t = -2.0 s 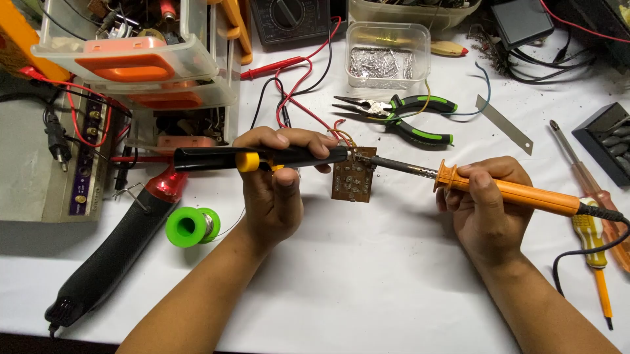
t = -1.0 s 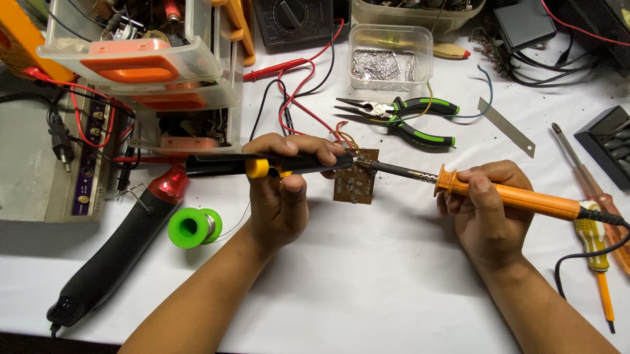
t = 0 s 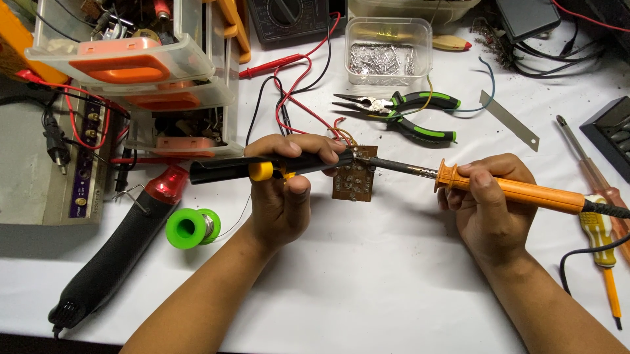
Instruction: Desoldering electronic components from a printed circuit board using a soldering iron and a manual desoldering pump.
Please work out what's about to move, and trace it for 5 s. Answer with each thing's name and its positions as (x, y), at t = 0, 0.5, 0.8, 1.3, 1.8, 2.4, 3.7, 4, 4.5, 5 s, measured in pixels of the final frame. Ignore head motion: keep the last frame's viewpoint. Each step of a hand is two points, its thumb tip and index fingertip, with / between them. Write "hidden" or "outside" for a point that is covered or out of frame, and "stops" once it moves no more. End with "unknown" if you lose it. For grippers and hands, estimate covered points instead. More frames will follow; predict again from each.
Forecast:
black and yellow desoldering pump: (273, 165) (274, 168) (258, 153) outside outside outside outside outside outside outside
orange soldering iron: (484, 184) (486, 185) (498, 184) (501, 188) (500, 192) stops
left hand: (295, 183)/(293, 157) (296, 185)/(293, 157) (279, 166)/(262, 127) outside/(334, 12) outside outside outside outside outside outside
right hand: (477, 172)/(467, 177) (480, 173)/(470, 176) (493, 171)/(481, 175) (496, 175)/(485, 179) (495, 180)/(482, 183) stops

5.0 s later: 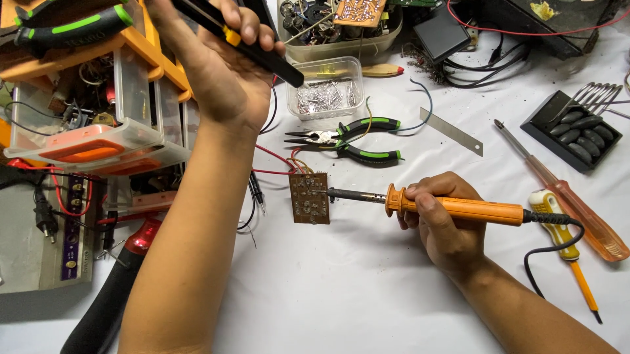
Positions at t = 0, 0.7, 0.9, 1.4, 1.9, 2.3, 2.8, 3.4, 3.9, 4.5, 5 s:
black and yellow desoldering pump: (236, 31) (240, 31) (246, 33) (150, 178) (178, 216) (187, 206) (186, 204) (192, 200) (189, 198) (185, 200) (188, 204)
left hand: (146, 1)/(229, 31) (207, 8)/(244, 21) (236, 5)/outside (158, 199)/(155, 155) (193, 228)/(196, 207) (201, 219)/(207, 200) (197, 217)/(205, 196) (203, 212)/(211, 192) (200, 212)/(207, 192) (194, 213)/(204, 193) (199, 217)/(207, 197)

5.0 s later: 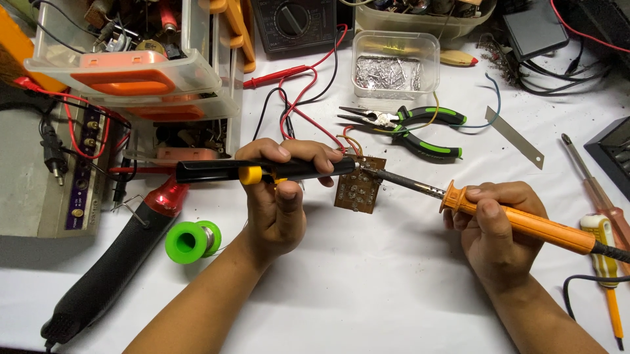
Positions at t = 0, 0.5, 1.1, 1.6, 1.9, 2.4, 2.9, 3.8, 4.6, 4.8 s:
black and yellow desoldering pump: (267, 170) (271, 171) (282, 177) (278, 180) (271, 130) outside outside outside outside outside
orange soldering iron: (488, 209) (488, 210) (488, 210) (499, 212) (505, 209) (502, 215) (500, 219) stops
left hand: (284, 188)/(283, 164) (290, 188)/(287, 167) (303, 194)/(299, 172) (295, 198)/(291, 170) (300, 140)/(290, 113) unknown
right hand: (486, 201)/(478, 200) (485, 202)/(476, 200) (486, 200)/(477, 199) (500, 204)/(487, 201) (501, 200)/(489, 200) (497, 206)/(485, 205) (494, 210)/(479, 209) (494, 213)/(480, 211) (490, 213)/(478, 210) (489, 213)/(477, 210)

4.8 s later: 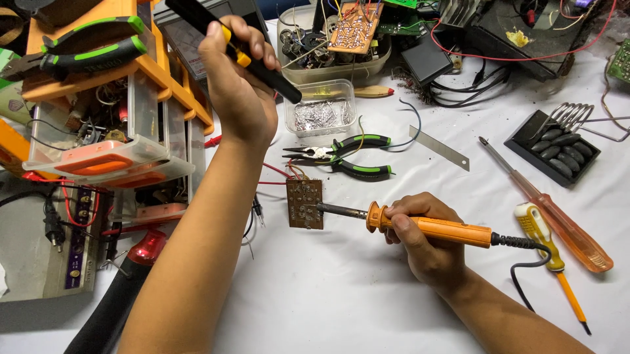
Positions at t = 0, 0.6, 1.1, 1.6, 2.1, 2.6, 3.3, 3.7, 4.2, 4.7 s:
black and yellow desoldering pump: (238, 51) (234, 52) (240, 61) (223, 52) (169, 184) (246, 217) (255, 223) (189, 216) stops
orange soldering iron: (408, 222) (408, 223) (409, 223) (410, 224) (426, 209) (435, 205) (438, 202) (424, 207) (424, 207) (418, 207)
small brown circuit board with wires: (305, 204) (305, 204) (305, 204) (305, 204) (305, 204) (305, 204) (309, 210) (282, 215) stops
left hand: (214, 30)/(243, 38) (217, 28)/(236, 34) (211, 40)/(247, 63) (222, 36)/(211, 25) (138, 189)/(155, 165) (252, 205)/(254, 192) (260, 213)/(270, 196) (210, 216)/(192, 206) (200, 227)/(196, 210) (203, 228)/(208, 205)
right hand: (399, 217)/(391, 216) (400, 218)/(392, 217) (400, 218)/(392, 218) (402, 217)/(393, 219) (421, 201)/(415, 203) (433, 196)/(425, 198) (439, 194)/(433, 196) (419, 200)/(414, 200) (419, 198)/(414, 200) (412, 199)/(406, 201)

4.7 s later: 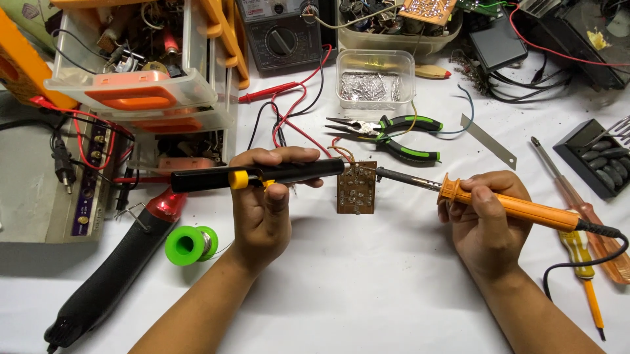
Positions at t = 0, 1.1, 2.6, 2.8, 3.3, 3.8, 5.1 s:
black and yellow desoldering pump: (259, 175) (293, 188) (293, 190) (293, 190) (292, 190) (292, 190) (271, 185)
left hand: (276, 189)/(274, 164) (313, 204)/(311, 183) (314, 205)/(312, 184) (314, 205)/(312, 184) (313, 205)/(311, 184) (313, 205)/(311, 184) (289, 199)/(287, 178)
right hand: (478, 190)/(468, 191) (480, 184)/(467, 188) (478, 177)/(467, 183) stops

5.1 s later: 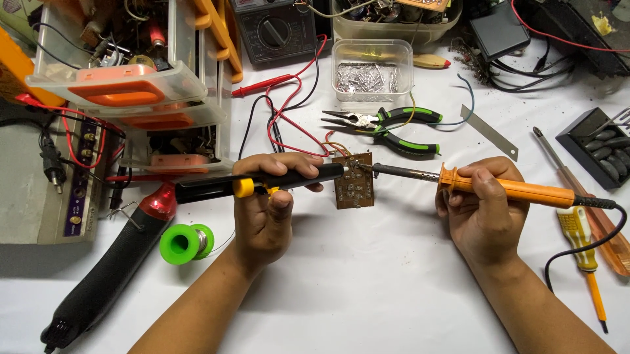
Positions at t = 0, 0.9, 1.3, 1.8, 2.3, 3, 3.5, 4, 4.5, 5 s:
black and yellow desoldering pump: (261, 182) (254, 180) (255, 180) (259, 154) (281, 122) (297, 125) (305, 133) (302, 147) (262, 57) outside
left hand: (280, 197)/(278, 174) (273, 195)/(270, 169) (275, 195)/(270, 169) (286, 173)/(282, 144) (307, 146)/(301, 116) (326, 150)/(318, 122) (333, 157)/(327, 128) (332, 166)/(325, 138) (282, 65)/(272, 32) outside

